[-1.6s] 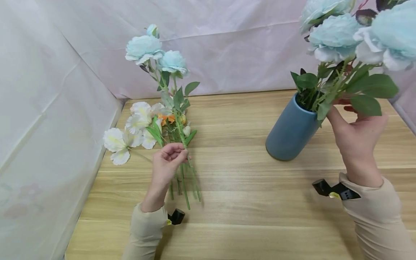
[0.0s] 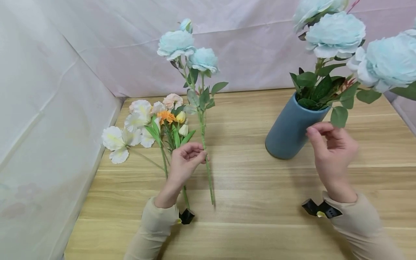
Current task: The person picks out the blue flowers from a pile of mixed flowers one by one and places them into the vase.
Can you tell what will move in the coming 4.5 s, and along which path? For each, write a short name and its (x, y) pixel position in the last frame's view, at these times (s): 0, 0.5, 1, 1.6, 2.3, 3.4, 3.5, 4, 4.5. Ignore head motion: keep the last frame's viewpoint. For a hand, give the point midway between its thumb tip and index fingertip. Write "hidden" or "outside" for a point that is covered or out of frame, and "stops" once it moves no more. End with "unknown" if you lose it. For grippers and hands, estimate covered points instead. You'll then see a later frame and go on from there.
light blue peony stem with leaves: (200, 97) (216, 98) (230, 101) (240, 104) (249, 110) (249, 107) (248, 107) (258, 100) (289, 72)
left hand: (205, 152) (216, 155) (226, 159) (234, 163) (241, 170) (241, 169) (240, 170) (240, 166) (241, 151)
right hand: (312, 127) (277, 135) (256, 135) (250, 134) (249, 134) (248, 138) (248, 139) (255, 134) (281, 114)

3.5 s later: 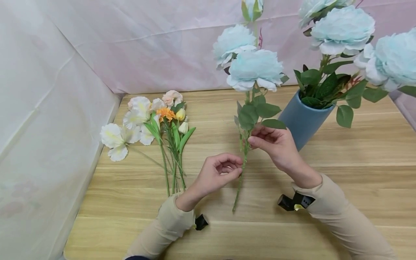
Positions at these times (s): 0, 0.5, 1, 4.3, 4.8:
light blue peony stem with leaves: (250, 105) (260, 98) (294, 69) hidden hidden
left hand: (241, 169) (241, 165) (242, 149) (286, 123) (286, 123)
right hand: (250, 138) (257, 133) (285, 112) unknown

